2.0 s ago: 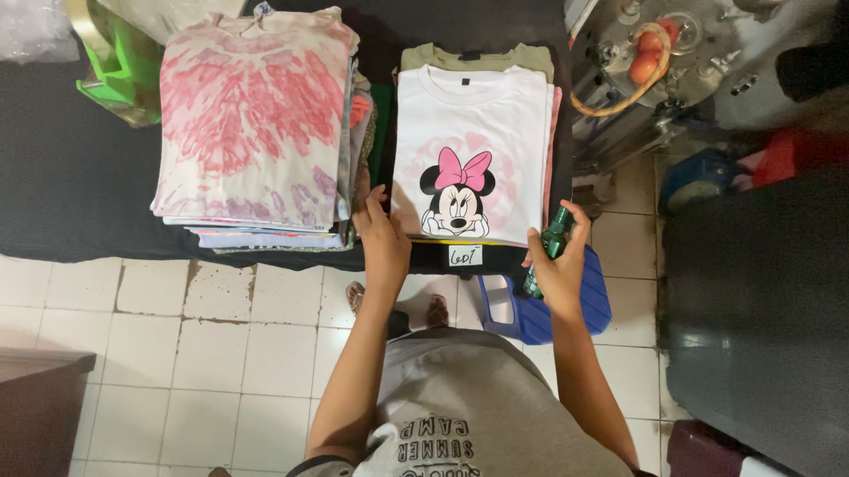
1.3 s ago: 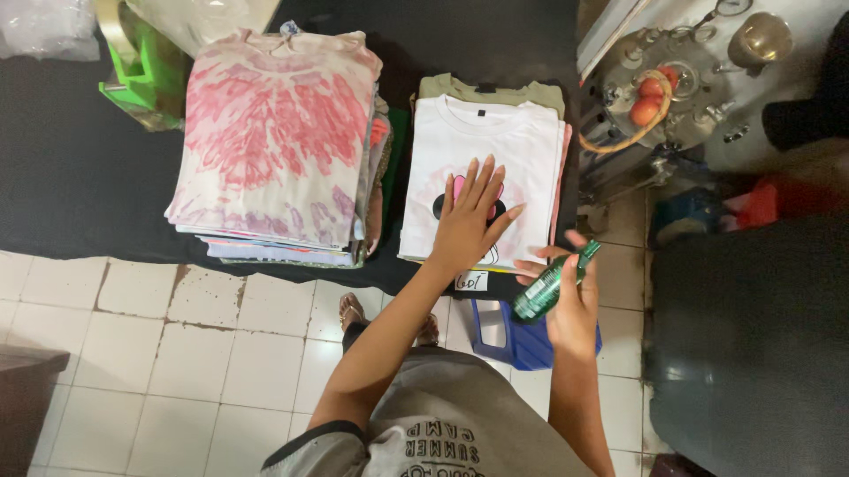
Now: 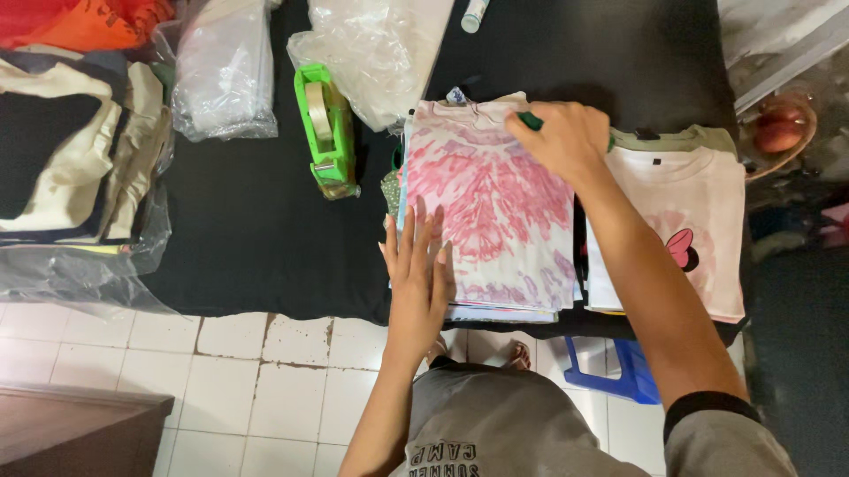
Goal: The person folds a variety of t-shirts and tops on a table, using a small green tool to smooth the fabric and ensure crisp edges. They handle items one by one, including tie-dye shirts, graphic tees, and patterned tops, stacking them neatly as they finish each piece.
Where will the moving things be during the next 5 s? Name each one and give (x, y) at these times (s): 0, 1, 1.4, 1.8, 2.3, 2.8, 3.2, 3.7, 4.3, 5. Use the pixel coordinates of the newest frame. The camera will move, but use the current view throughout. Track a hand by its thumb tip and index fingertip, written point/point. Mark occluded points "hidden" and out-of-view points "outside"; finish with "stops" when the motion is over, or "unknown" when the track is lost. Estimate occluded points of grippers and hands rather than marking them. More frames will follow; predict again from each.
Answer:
green spray bottle: (533, 123) (587, 213) (524, 235) (591, 267) (613, 302) (635, 275) (818, 236) outside (728, 298) (668, 238)
pink tie-dye t-shirt: (488, 205) (488, 205) (488, 205) (488, 205) (518, 198) (524, 181) (682, 184) (782, 41) (633, 184) (644, 195)
left hand: (441, 255)/(435, 216) (437, 256)/(428, 222) (410, 253)/(403, 221) (418, 261)/(411, 234) (431, 266)/(418, 272) (432, 238)/(420, 239) (533, 213)/(537, 175) (621, 53)/(622, 11) (537, 264)/(540, 244) (624, 269)/(613, 229)
right hand: (505, 115)/(526, 120) (561, 199)/(584, 218) (495, 230)/(531, 228) (563, 255)/(586, 262) (582, 284)/(582, 283) (620, 252)/(622, 250) (831, 206)/(824, 222) outside (708, 272)/(707, 274) (656, 226)/(668, 225)

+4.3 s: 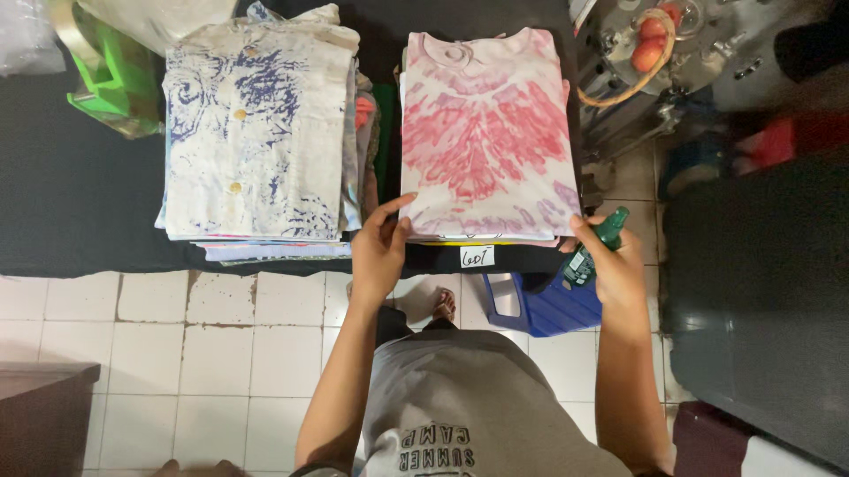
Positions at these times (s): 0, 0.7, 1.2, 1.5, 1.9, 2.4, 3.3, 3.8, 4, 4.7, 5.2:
green spray bottle: (593, 250) (536, 193) (403, 178) (313, 154) (327, 71) (402, 82) (405, 194) (411, 140) (412, 132) (393, 197) (393, 189)
white and blue patterned button shirt: (255, 133) (255, 133) (255, 133) (255, 133) (255, 133) (255, 133) (250, 118) (244, 108) (235, 108) (261, 126) (272, 132)
pink palm tree shirt: hidden hidden hidden hidden hidden hidden (225, 188) (225, 188) (225, 188) (225, 188) (224, 166)
left hand: (406, 225)/(409, 203) (486, 226)/(473, 184) (322, 249)/(284, 217) (272, 252)/(235, 221) (257, 237)/(226, 202) (254, 233)/(230, 197) (251, 182)/(280, 167) (227, 151)/(266, 134) (224, 124)/(273, 119) (283, 185)/(296, 152) (350, 242)/(349, 201)
right hand: (575, 226)/(577, 228) (521, 180)/(538, 179) (369, 174)/(398, 175) (279, 159)/(315, 156) (289, 62)/(334, 80) (368, 70)/(398, 75) (405, 160)/(398, 192) (396, 121)/(392, 154) (398, 111)/(395, 142) (375, 184)/(384, 193) (428, 197)/(425, 223)

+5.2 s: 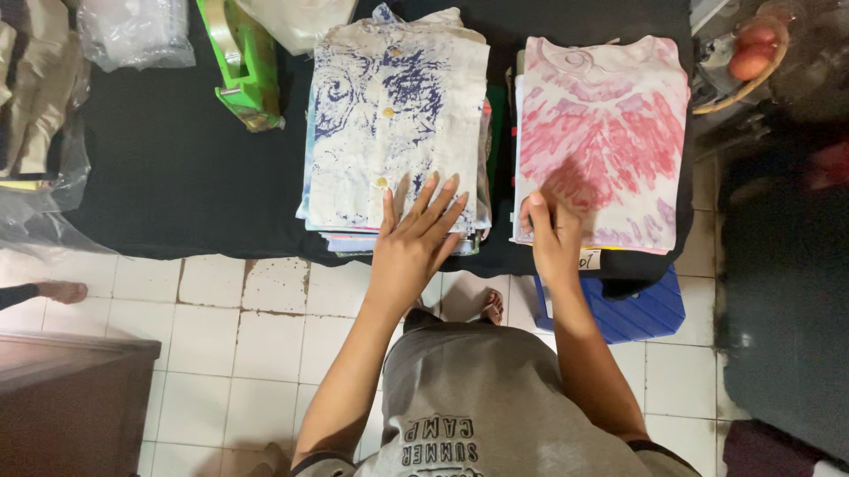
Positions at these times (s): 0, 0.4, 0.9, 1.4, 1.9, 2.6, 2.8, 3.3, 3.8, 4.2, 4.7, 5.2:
green spray bottle: (501, 185) (499, 179) (498, 172) (471, 181) (537, 202) (487, 188) (474, 180) (483, 165) (504, 225) (513, 230) (722, 219) (804, 32)
white and blue patterned button shirt: (394, 126) (375, 108) (371, 99) (367, 100) (390, 131) (374, 99) (370, 97) (368, 100) (385, 123) (411, 129) (573, 151) outside
pink palm tree shirt: (420, 159) (411, 144) (400, 136) (397, 132) (407, 122) (418, 110) (413, 107) (412, 110) (462, 146) (544, 181) (642, 222) outside
purple shirt with pink print: hidden (425, 181) (425, 181) (425, 181) (414, 168) (398, 150) (395, 144) (402, 137) (449, 160) (506, 191) (577, 229) outside
left hand: (458, 236)/(464, 196) (363, 158)/(384, 163) (347, 155)/(375, 158) (352, 136)/(370, 164) (462, 253)/(463, 200) (358, 172)/(381, 163) (358, 162)/(376, 144) (369, 156)/(381, 133) (435, 195)/(432, 168) (456, 265)/(459, 260) (483, 198)/(487, 183) outside
right hand: (535, 194)/(525, 220) (494, 182)/(489, 208) (482, 152)/(479, 178) (449, 168)/(462, 171) (523, 180)/(512, 199) (468, 175)/(474, 186) (454, 168)/(464, 171) (464, 153)/(471, 162) (516, 173)/(480, 195) (486, 204)/(486, 206) (709, 186)/(698, 169) outside

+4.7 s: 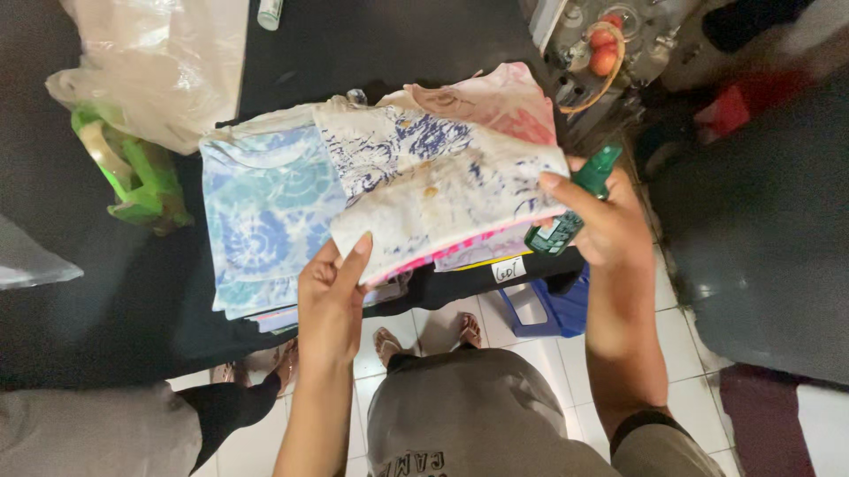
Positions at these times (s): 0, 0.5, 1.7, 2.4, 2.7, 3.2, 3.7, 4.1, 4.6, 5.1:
green spray bottle: (572, 204) (581, 39) (565, 230) (527, 176) (536, 182) (552, 196) (571, 193) (576, 208) (586, 197) (570, 186)
white and blue patterned button shirt: (438, 179) outside (456, 158) (461, 163) stops
pink palm tree shirt: (458, 238) outside hidden hidden hidden hidden hidden hidden hidden hidden
purple shirt with pink print: (454, 248) (473, 26) hidden hidden hidden hidden hidden hidden hidden hidden
left hand: (364, 243)/(368, 228) outside (430, 230)/(411, 214) (492, 174)/(475, 138) (498, 177)/(483, 144) (528, 135)/(531, 115) (539, 149)/(536, 115) (543, 165)/(539, 122) (528, 141)/(526, 103) (518, 105)/(513, 88)
right hand: (550, 180)/(540, 167) outside (532, 219)/(533, 213) (511, 165)/(517, 142) (520, 172)/(529, 149) (542, 189)/(550, 170) (558, 204)/(605, 156) (563, 207)/(581, 178) (565, 197)/(588, 165) (549, 183)/(558, 158)

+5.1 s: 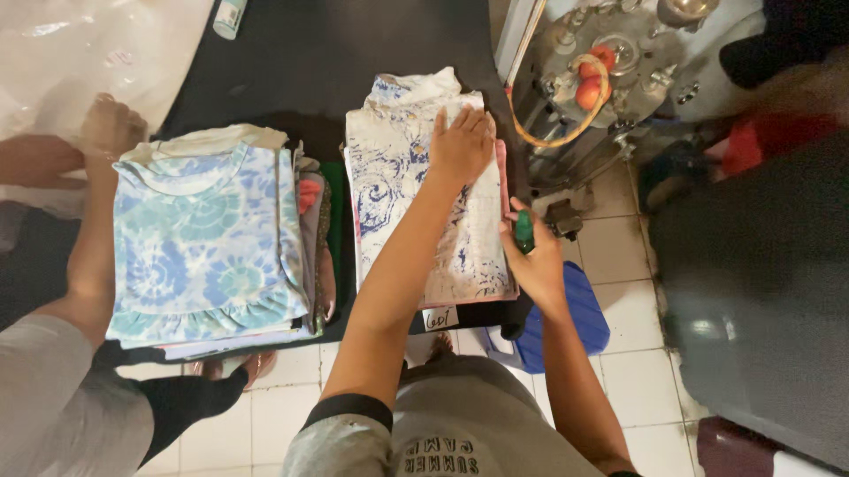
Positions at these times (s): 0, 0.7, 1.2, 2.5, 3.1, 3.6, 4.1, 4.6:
green spray bottle: (523, 232) (538, 266) (418, 318) (233, 204) (228, 196) (205, 242) (320, 249) (385, 265)
left hand: (488, 133)/(487, 113) (363, 266)/(335, 231) (342, 295)/(315, 256) (115, 272)/(117, 242) (36, 258)/(33, 217) (58, 261)/(54, 223) (154, 249)/(165, 209) (264, 259)/(270, 219)
right hand: (501, 226)/(514, 200) (507, 264)/(520, 242) (437, 272)/(404, 282) (192, 203)/(245, 211) (191, 190)/(239, 200) (176, 245)/(217, 239) (293, 246)/(323, 253) (402, 219)/(377, 254)

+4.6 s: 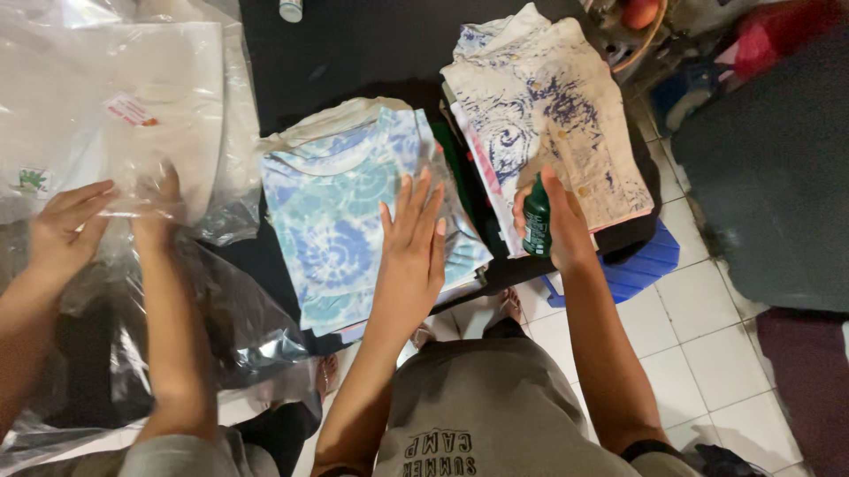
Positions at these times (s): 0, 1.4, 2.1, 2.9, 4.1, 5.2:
green spray bottle: (537, 219) (352, 259) (474, 247) (423, 196) (427, 208) hidden
blue tie-dye ruffled top: (365, 223) (365, 223) (365, 223) (283, 203) (282, 199) (300, 205)
pale blue tie-dye shirt: hidden hidden hidden (352, 226) (352, 226) (353, 200)
left hand: (438, 228)/(437, 187) (248, 290)/(239, 252) (428, 273)/(395, 219) (251, 238)/(270, 205) (270, 239)/(279, 194) (336, 239)/(326, 212)
right hand: (552, 167)/(524, 210) (327, 267)/(356, 250) (471, 216)/(462, 245) (395, 185)/(405, 205) (403, 204)/(418, 216) (435, 216)/(439, 239)

